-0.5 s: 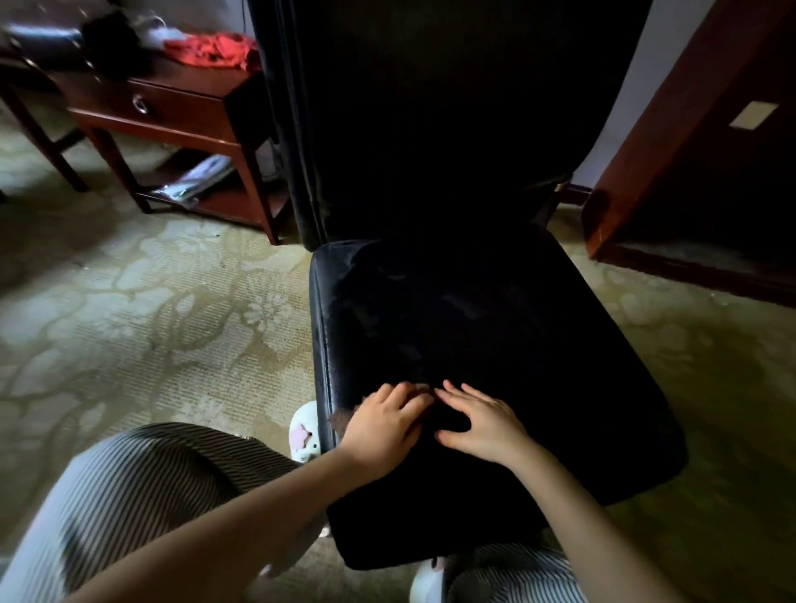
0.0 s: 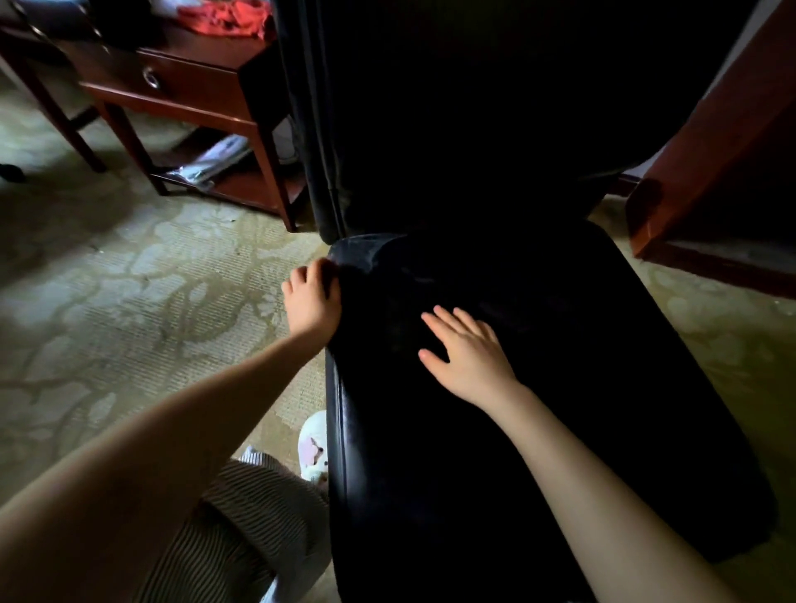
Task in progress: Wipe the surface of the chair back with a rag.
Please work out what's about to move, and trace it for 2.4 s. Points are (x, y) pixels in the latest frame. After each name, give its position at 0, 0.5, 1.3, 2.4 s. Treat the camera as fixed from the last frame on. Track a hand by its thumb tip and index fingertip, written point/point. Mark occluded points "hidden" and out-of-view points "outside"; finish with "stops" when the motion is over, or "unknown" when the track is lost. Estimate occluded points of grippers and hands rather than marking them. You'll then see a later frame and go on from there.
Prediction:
small dark brown rag: (317, 276) (373, 240) (356, 284) (364, 378)
left hand: (330, 282)/(323, 265) (423, 234)/(428, 217) (366, 296)/(375, 286) (407, 388)/(413, 361)
right hand: (418, 345)/(422, 304) (409, 304)/(420, 270) (411, 304)/(418, 274) (437, 338)/(436, 308)

